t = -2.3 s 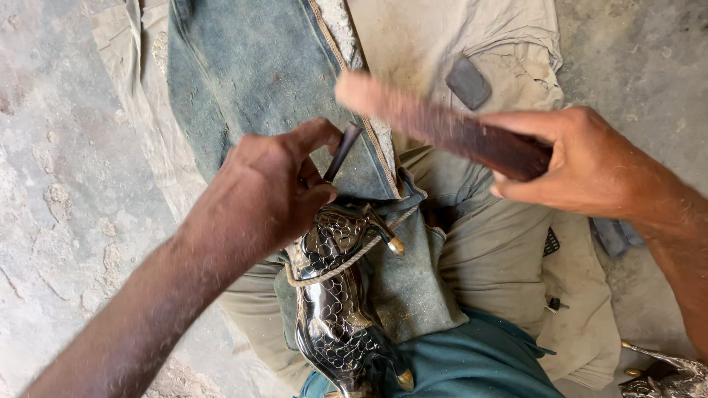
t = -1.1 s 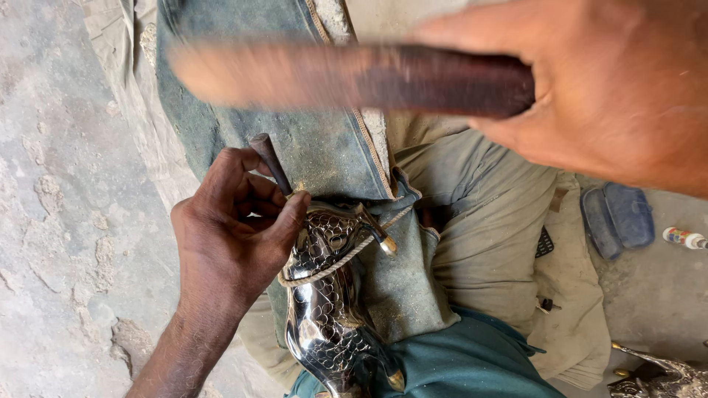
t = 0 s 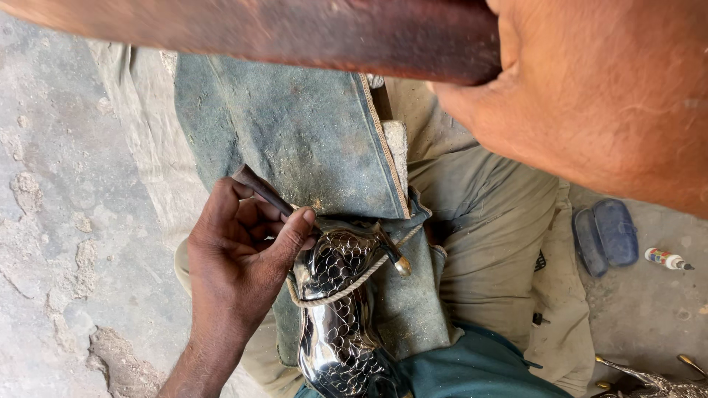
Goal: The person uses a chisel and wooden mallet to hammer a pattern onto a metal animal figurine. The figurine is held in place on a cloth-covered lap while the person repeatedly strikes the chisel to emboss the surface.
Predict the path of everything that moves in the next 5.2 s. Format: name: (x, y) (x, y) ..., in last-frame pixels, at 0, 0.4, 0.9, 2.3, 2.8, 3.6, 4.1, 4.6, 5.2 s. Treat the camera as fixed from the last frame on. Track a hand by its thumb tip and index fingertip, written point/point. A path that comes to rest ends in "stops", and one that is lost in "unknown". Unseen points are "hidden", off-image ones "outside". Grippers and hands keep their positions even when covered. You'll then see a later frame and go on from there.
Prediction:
wooden mallet stick: (288, 31) (365, 34) (390, 85) (542, 192) (526, 180) (493, 67) (492, 45) (473, 78) (489, 234)
small metal chisel: (269, 195) (282, 186) (289, 178) (370, 191) (367, 190) (323, 174) (306, 178) (312, 178) (391, 216)
left hand: (302, 216)/(277, 207) (311, 214)/(287, 205) (316, 211)/(300, 188) (358, 223)/(394, 181) (351, 222)/(380, 178) (327, 209)/(324, 161) (320, 218)/(301, 178) (327, 213)/(313, 176) (364, 234)/(410, 206)
right hand: (455, 119)/(409, 67) (445, 108)/(414, 88) (472, 120)/(424, 75) (505, 264)/(521, 219) (512, 243)/(522, 198) (496, 142)/(463, 68) (471, 116)/(411, 29) (536, 159)/(511, 77) (468, 285)/(482, 265)

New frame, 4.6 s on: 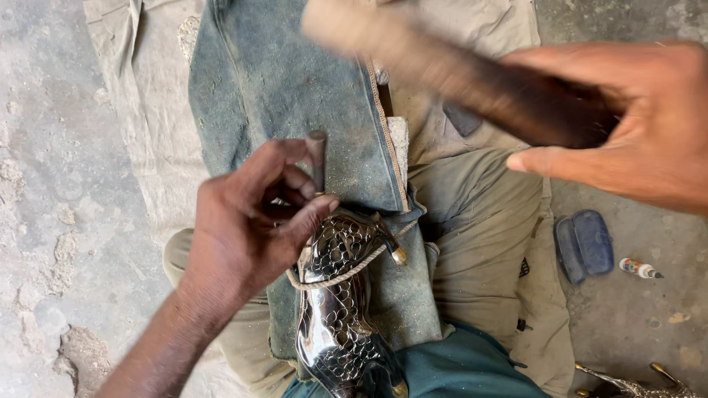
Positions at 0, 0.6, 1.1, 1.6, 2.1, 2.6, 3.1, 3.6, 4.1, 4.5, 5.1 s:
wooden mallet stick: (470, 80) (479, 234) (472, 260) (536, 275) (537, 257) (594, 238) (546, 110) (410, 97) (360, 68) (599, 55) (540, 153)
small metal chisel: (317, 166) (391, 207) (393, 226) (396, 222) (387, 219) (373, 197) (343, 177) (314, 175) (290, 179) (275, 189) (369, 198)
left hand: (329, 201)/(318, 164) (364, 222)/(408, 198) (364, 211)/(415, 221) (376, 218)/(425, 209) (358, 238)/(407, 209) (348, 222)/(385, 183) (331, 211)/(343, 173) (322, 214)/(309, 165) (313, 214)/(293, 181) (307, 216)/(280, 202) (351, 229)/(375, 181)
right hand: (525, 155)/(505, 80) (458, 283)/(472, 263) (450, 288)/(464, 275) (457, 283)/(473, 271) (459, 294)/(478, 274) (493, 275)/(512, 257) (513, 186)/(520, 151) (487, 139)/(429, 81) (474, 118)/(415, 77) (482, 102)/(469, 67) (477, 240)/(491, 212)

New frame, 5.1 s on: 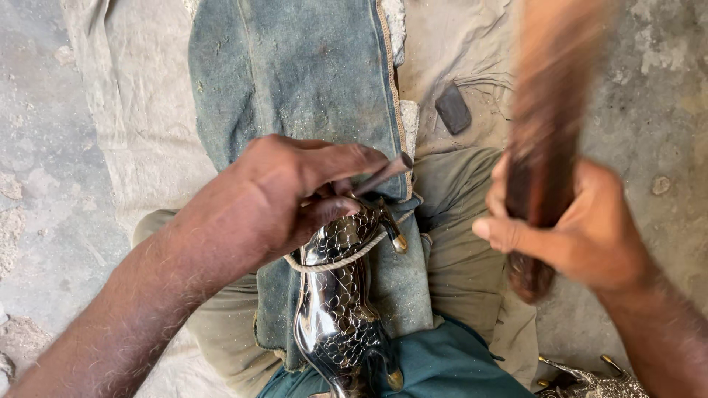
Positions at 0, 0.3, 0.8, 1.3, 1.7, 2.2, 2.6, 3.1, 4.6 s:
wooden mallet stick: (548, 144) (520, 198) (493, 227) (534, 252) (530, 217) (563, 204) (608, 199) (482, 289) (473, 335)
small metal chisel: (379, 178) (383, 180) (393, 201) (398, 221) (385, 188) (384, 201) (382, 206) (216, 246) hidden
white rope loop: (343, 262) (343, 262) (343, 262) (343, 262) (343, 262) (343, 262) (343, 262) (343, 262) (369, 348)
left hand: (359, 209)/(387, 160) (369, 210)/(405, 168) (373, 207)/(412, 195) (382, 189)/(416, 214) (366, 206)/(400, 177) (365, 221)/(401, 189) (371, 217)/(401, 199) (239, 269)/(219, 249) (286, 327)/(288, 307)
right hand: (480, 227)/(495, 200) (489, 266)/(504, 226) (480, 280)/(497, 258) (478, 262)/(492, 253) (486, 264)/(504, 239) (507, 253)/(523, 239) (505, 245)/(517, 242) (475, 312)/(489, 277) (425, 280)/(423, 265)

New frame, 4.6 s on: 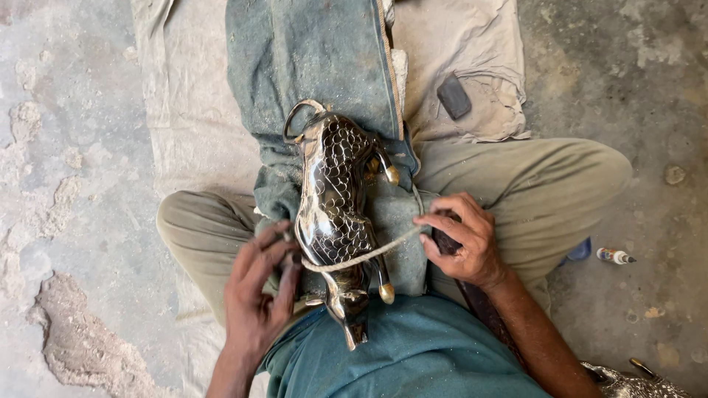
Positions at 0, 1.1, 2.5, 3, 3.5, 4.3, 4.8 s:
wooden mallet stick: (470, 282) (506, 244) (310, 110) (221, 75) (288, 63) (528, 133) (479, 219)
small metal chisel: hidden (299, 180) (288, 197) (279, 191) (300, 179) (350, 170) (355, 189)
left hand: (294, 266)/(296, 244) (309, 209)/(303, 180) (317, 212)/(293, 207) (311, 205)/(284, 201) (321, 206)/(301, 180) (334, 203)/(353, 158) (340, 212)/(368, 175)
right hand: (424, 234)/(421, 214) (482, 255)/(477, 217) (375, 101)/(318, 77) (356, 80)/(278, 14) (390, 99)/(358, 59) (479, 229)/(485, 190) (487, 263)/(494, 228)

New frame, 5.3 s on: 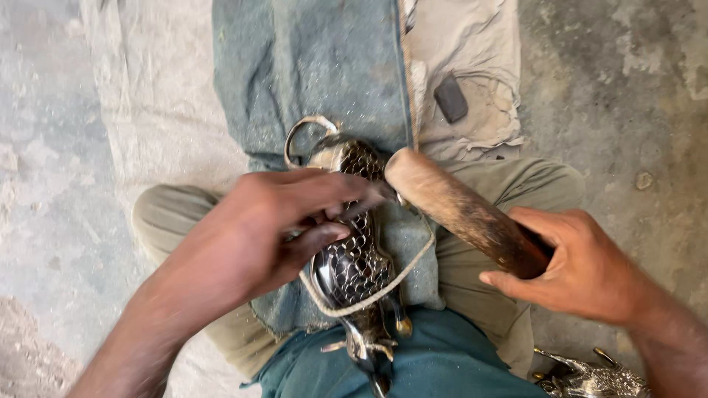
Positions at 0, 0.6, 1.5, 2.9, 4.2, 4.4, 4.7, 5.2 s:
wooden mallet stick: (470, 216) (496, 190) (552, 135) (490, 168) (622, 187) (552, 118) (487, 88) (404, 39)
small metal chisel: (363, 206) (294, 169) (350, 146) (357, 162) (348, 154) (353, 160) (336, 154) (300, 163)
left hand: (341, 241)/(371, 195) (314, 198)/(302, 161) (347, 178)/(351, 118) (349, 191)/(356, 140) (343, 190)/(344, 135) (342, 190)/(350, 143) (336, 193)/(330, 140) (321, 194)/(294, 149)
right hand: (498, 281)/(499, 244) outside/(521, 389) (520, 250)/(539, 199) (507, 233)/(535, 203) (513, 242)/(539, 181) (517, 208)/(539, 164) (526, 169)/(524, 95) (473, 123)/(429, 78)

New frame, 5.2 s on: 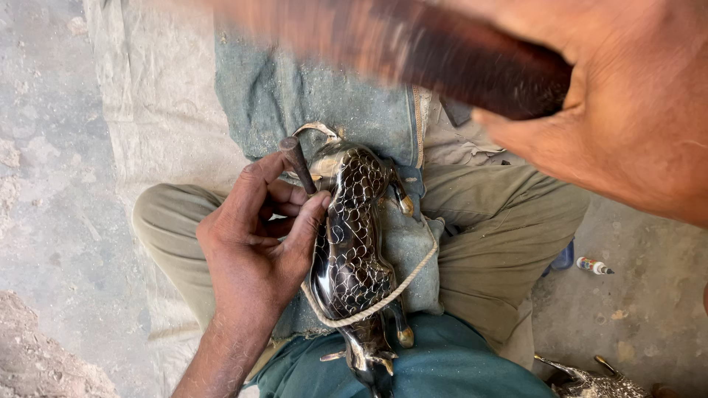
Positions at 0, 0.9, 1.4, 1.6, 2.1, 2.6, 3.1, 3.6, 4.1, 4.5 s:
wooden mallet stick: (409, 44) (474, 58) (469, 148) (478, 193) (475, 250) (614, 333) (455, 137) (408, 110) (619, 88) (445, 129)
small metal chisel: (301, 168) (327, 159) (372, 172) (391, 189) (395, 221) (353, 176) (350, 169) (321, 166) (314, 169) (331, 174)
left hand: (322, 200)/(294, 154) (338, 197)/(320, 144) (357, 203)/(365, 157) (366, 216)/(392, 174) (378, 230)/(416, 198) (357, 211)/(362, 158) (349, 205)/(348, 146) (334, 207)/(317, 155) (333, 201)/(306, 153) (348, 203)/(329, 153)
right hand: (480, 132)/(435, 85) (502, 154)/(490, 79) (499, 225)/(504, 189) (494, 256)/(504, 227) (474, 289)/(491, 270) (506, 295)/(570, 261) (519, 175)/(512, 115) (494, 145)/(464, 99) (514, 124)/(528, 103) (513, 153)/(487, 84)

